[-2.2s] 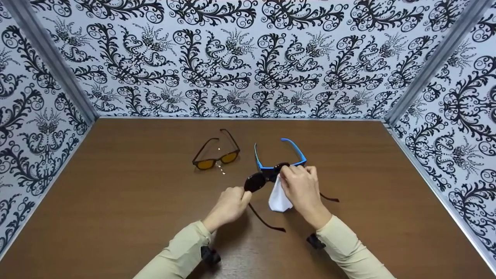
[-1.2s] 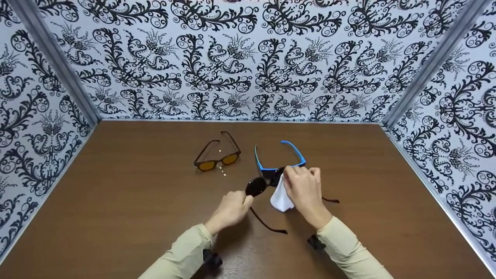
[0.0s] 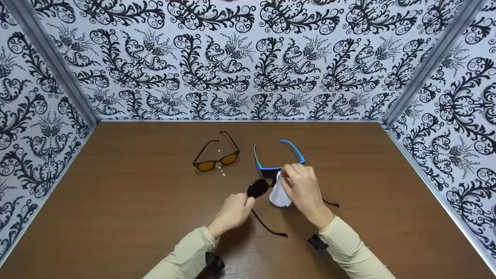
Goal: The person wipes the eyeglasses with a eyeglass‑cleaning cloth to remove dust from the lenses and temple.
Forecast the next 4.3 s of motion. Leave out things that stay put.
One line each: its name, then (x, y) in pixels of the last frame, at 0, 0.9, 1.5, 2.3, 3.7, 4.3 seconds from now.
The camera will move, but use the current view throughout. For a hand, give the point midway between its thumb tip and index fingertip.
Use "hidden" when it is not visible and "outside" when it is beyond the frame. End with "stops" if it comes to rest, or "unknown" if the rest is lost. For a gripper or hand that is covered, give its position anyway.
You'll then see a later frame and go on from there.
dark-lensed brown sunglasses: (270, 182) (270, 182) (266, 177) (258, 179) (247, 175) (259, 182)
white cleaning cloth: (280, 193) (278, 193) (272, 194) (299, 174) (295, 201) (288, 187)
left hand: (250, 206) (252, 207) (250, 201) (244, 198) (230, 200) (240, 206)
right hand: (284, 179) (283, 177) (280, 183) (315, 163) (306, 188) (299, 176)

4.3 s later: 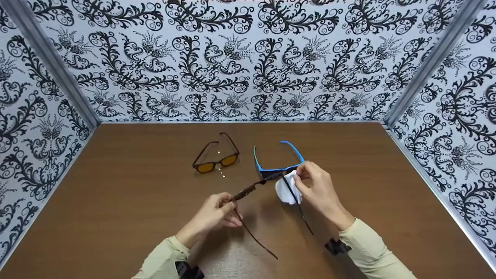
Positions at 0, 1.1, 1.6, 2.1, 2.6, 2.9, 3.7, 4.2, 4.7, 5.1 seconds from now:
dark-lensed brown sunglasses: (258, 184) (259, 180) (245, 168) (233, 159) (238, 162) (242, 165) (259, 184) (252, 180) (239, 170) (239, 163)
white cleaning cloth: (288, 189) (292, 192) (292, 201) (292, 212) (288, 206) (285, 199) (283, 190) (287, 200) (295, 204) (285, 203)
left hand: (239, 208) (239, 201) (228, 190) (217, 183) (222, 186) (227, 189) (241, 211) (236, 205) (225, 197) (226, 192)
right hand: (298, 178) (300, 183) (299, 192) (298, 201) (293, 192) (288, 186) (288, 178) (292, 188) (301, 191) (287, 187)

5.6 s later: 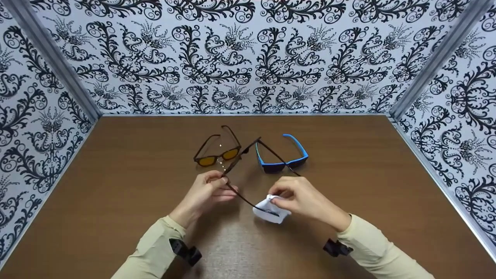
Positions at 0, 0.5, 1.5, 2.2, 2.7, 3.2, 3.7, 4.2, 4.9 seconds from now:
dark-lensed brown sunglasses: (241, 154) (246, 156) (258, 160) (242, 151) (238, 157) (244, 161) (260, 166) (259, 165) (240, 161)
white cleaning cloth: (270, 210) (252, 204) (249, 191) (271, 209) (281, 212) (266, 201) (248, 201) (248, 201) (280, 195)
left hand: (229, 182) (234, 184) (241, 189) (225, 177) (219, 180) (226, 182) (240, 188) (239, 187) (222, 184)
right hand: (272, 200) (254, 196) (250, 188) (274, 202) (277, 204) (266, 196) (248, 191) (252, 190) (287, 179)

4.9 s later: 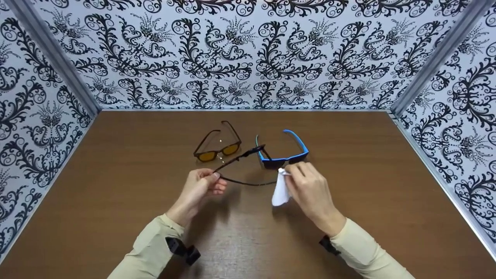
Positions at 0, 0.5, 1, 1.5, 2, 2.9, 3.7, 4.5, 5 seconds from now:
dark-lensed brown sunglasses: (240, 157) (219, 152) (170, 131) (144, 130) (174, 151) (173, 160) stops
white cleaning cloth: (281, 190) (305, 165) (328, 166) (328, 171) (329, 175) (332, 175) (331, 177) stops
amber-lensed glasses: (218, 152) (218, 152) (218, 152) (218, 152) (218, 152) (218, 152) (218, 152) (221, 152) (233, 153)
left hand: (222, 179) (199, 171) (149, 153) (127, 151) (157, 172) (160, 177) (202, 160) (207, 157) (215, 157)
right hand: (287, 175) (316, 160) (341, 158) (342, 163) (342, 167) (346, 168) (343, 170) stops

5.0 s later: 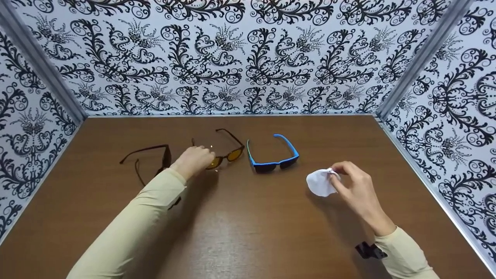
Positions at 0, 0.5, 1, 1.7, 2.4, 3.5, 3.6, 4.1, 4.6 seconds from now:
white cleaning cloth: (321, 183) (318, 182) (294, 179) (272, 181) (268, 185) (270, 180) (265, 186) (269, 189) (261, 195)
amber-lensed glasses: (224, 157) (228, 153) (240, 155) (266, 166) (264, 165) (272, 170) (272, 168) (267, 171) (261, 169)
left hand: (206, 163) (209, 161) (216, 170) (251, 188) (249, 188) (254, 192) (253, 192) (248, 195) (243, 193)
right hand: (333, 176) (331, 173) (306, 169) (270, 172) (266, 185) (266, 179) (262, 184) (266, 181) (258, 194)

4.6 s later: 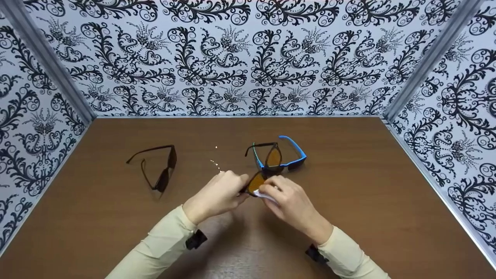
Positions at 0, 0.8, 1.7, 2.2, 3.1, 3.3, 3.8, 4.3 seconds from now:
white cleaning cloth: (264, 196) (288, 180) (286, 188) (275, 193) (283, 187) (285, 184) (276, 192) (288, 182)
amber-lensed glasses: (264, 170) (270, 184) (265, 185) (261, 182) (261, 184) (263, 186) (258, 182) (259, 164)
left hand: (247, 194) (245, 203) (239, 205) (236, 202) (233, 201) (234, 202) (232, 200) (240, 188)
right hand: (262, 195) (295, 163) (287, 171) (282, 178) (285, 174) (285, 174) (275, 183) (291, 173)

